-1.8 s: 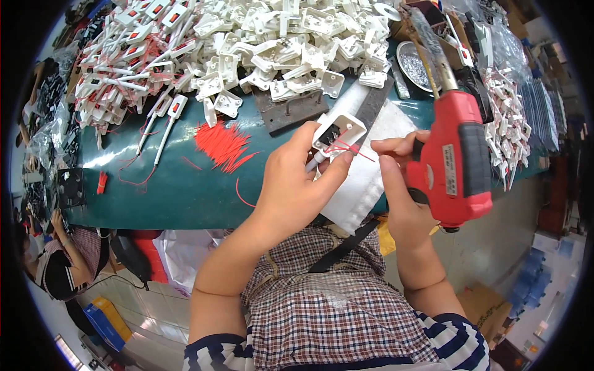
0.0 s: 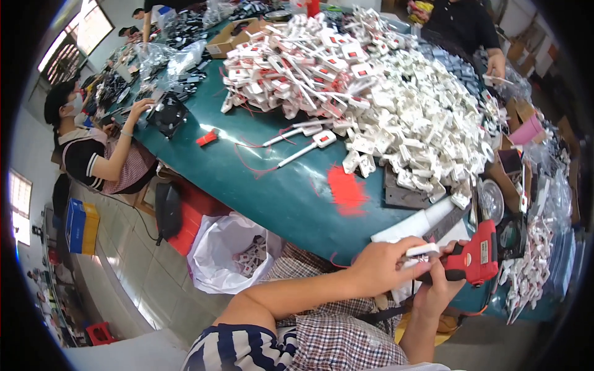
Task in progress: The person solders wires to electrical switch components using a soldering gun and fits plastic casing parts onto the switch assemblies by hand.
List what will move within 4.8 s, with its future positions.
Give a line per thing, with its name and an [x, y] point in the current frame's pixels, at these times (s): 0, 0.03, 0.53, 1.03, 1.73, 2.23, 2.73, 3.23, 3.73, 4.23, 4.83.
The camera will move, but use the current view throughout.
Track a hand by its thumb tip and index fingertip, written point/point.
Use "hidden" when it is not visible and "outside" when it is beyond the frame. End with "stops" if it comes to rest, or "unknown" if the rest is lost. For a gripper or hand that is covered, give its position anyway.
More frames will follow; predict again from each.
red soldering gun: [476, 257] [477, 259] [455, 249] [463, 282] [441, 334] [457, 304] [442, 245] [450, 331] [441, 334] [438, 332] [435, 333]
white switch assembly with tube and red wires: [420, 253] [419, 254] [390, 246] [378, 232] [383, 236] [383, 235] [385, 235] stops
left hand: [424, 267]/[422, 242] [425, 267]/[421, 244] [402, 255]/[402, 240] [387, 237]/[386, 225] [387, 238]/[387, 225] [384, 237]/[387, 225] [383, 241]/[387, 226] [387, 240]/[388, 227] stops
right hand: [432, 259]/[459, 239] [432, 260]/[460, 241] [406, 258]/[432, 234] [427, 284]/[440, 269] [401, 339]/[407, 330] [408, 302]/[428, 289] [402, 254]/[429, 242] [404, 335]/[422, 320] [402, 338]/[410, 326] stops

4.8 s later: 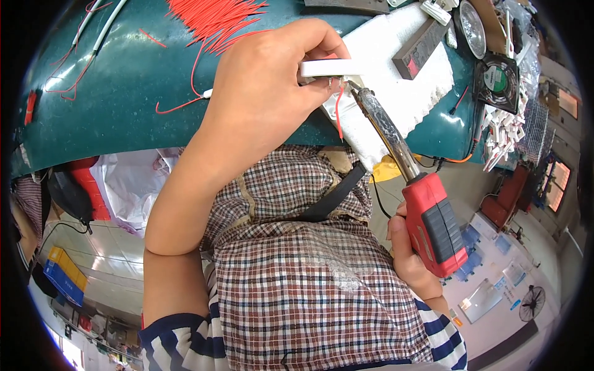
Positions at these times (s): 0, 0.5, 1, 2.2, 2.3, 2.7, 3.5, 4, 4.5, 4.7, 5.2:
red soldering gun: [432, 221] [434, 230] [428, 225] [433, 230] [442, 236] [498, 200] [464, 108] [437, 105] [488, 207] [468, 213] [455, 201]
white switch assembly with tube and red wires: [329, 68] [331, 67] [332, 67] [333, 65] [333, 65] [328, 63] [320, 63] [308, 67] [315, 68] [317, 69] [324, 67]
white plastic casing part: [341, 97] [341, 97] [341, 97] [341, 97] [341, 97] [341, 97] [341, 97] [345, 85] [343, 83] [347, 85] [349, 83]
left hand: [332, 80]/[329, 59] [331, 82]/[330, 57] [332, 84]/[329, 56] [332, 86]/[329, 56] [332, 86]/[329, 57] [331, 82]/[329, 57] [326, 80]/[345, 55] [333, 100]/[332, 91] [329, 101]/[326, 103] [330, 102]/[327, 104] [335, 99]/[330, 103]
right hand: [383, 226]/[392, 209] [386, 225]/[398, 210] [383, 221]/[398, 208] [387, 225]/[401, 209] [393, 230]/[405, 216] [401, 170]/[456, 132] [381, 105]/[412, 88] [367, 109]/[399, 89] [447, 205]/[459, 176] [427, 212]/[438, 199] [426, 194]/[434, 189]

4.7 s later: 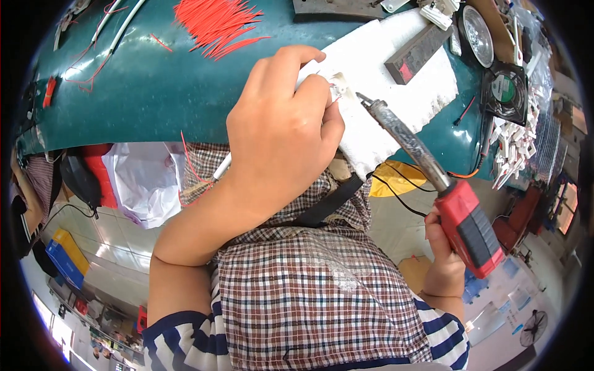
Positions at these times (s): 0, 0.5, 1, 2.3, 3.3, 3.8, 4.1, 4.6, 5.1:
red soldering gun: [467, 227] [452, 214] [454, 212] [461, 213] [463, 8] [483, 74] [386, 96] [328, 104] [482, 147]
white switch assembly with tube and red wires: [309, 72] [316, 71] [324, 68] [325, 67] [310, 75] [188, 105] [116, 168] hidden hidden
white plastic casing part: [339, 88] [340, 87] [344, 86] [344, 85] [341, 98] [239, 97] [129, 165] hidden hidden
white plastic casing part: [436, 16] [436, 16] [436, 16] [436, 16] [434, 14] [421, 62] [347, 91] [339, 93] [332, 94]
left hand: [323, 105]/[317, 106] [327, 103]/[320, 105] [329, 100]/[322, 104] [326, 99]/[322, 102] [328, 110]/[330, 86] [240, 120]/[220, 60] [135, 178]/[121, 153] [286, 123]/[286, 93] [327, 112]/[327, 91]
right hand: [423, 224]/[435, 211] [423, 206]/[431, 200] [423, 215]/[435, 197] [428, 210]/[438, 198] [428, 18]/[473, 19] [409, 78]/[458, 59] [361, 99]/[398, 69] [319, 115]/[343, 73] [408, 129]/[438, 105]

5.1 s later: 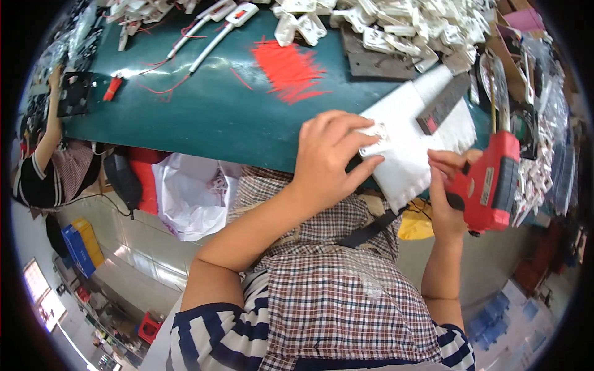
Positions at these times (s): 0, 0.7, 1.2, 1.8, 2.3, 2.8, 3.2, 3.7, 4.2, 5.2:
red soldering gun: [490, 181] [502, 202] [496, 194] [511, 131] [559, 81] [534, 63] stops
white switch assembly with tube and red wires: [239, 17] [223, 8] [371, 85] [422, 112] [442, 122] [436, 138] [429, 141] [423, 144] [422, 156] [413, 153]
left hand: [369, 155]/[370, 139] [207, 43]/[198, 43] [348, 31]/[338, 15] [422, 84]/[416, 73] [425, 107]/[428, 98] [456, 102]/[448, 89] [458, 107]/[448, 92] [450, 109]/[444, 96] [462, 118]/[450, 102] [455, 118]/[443, 102]
right hand: [432, 170]/[454, 149] [452, 187]/[481, 176] [440, 181]/[465, 163] [453, 112]/[483, 106] [494, 45]/[518, 46] [497, 24]/[518, 34] [494, 26]/[511, 29] [502, 29]/[518, 30] [508, 32]/[522, 33] [499, 45]/[508, 45]

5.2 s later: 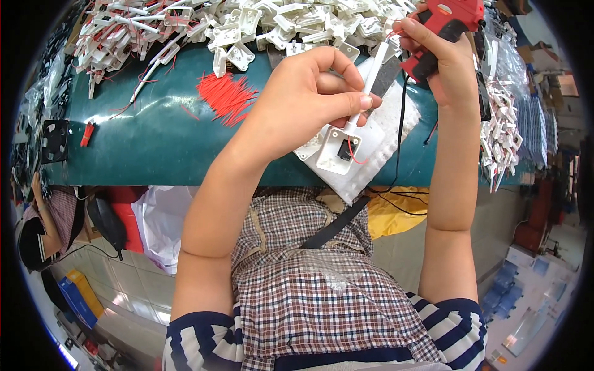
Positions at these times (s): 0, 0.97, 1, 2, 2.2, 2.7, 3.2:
red soldering gun: [447, 20] [440, 27] [439, 26] [431, 35] [441, 33] [405, 126] [405, 143]
white switch assembly with tube and red wires: [342, 144] [338, 151] [337, 151] [338, 151] [335, 144] [333, 122] [328, 108]
left hand: [369, 100]/[355, 90] [365, 108]/[354, 100] [366, 108]/[355, 100] [364, 108]/[352, 101] [358, 102]/[345, 95] [344, 75]/[324, 72] [330, 65]/[318, 64]
right hand: [405, 19]/[418, 16] [396, 39]/[404, 20] [397, 39]/[406, 20] [394, 49]/[405, 31] [388, 47]/[406, 36] [338, 134]/[381, 102] [341, 142]/[380, 112]

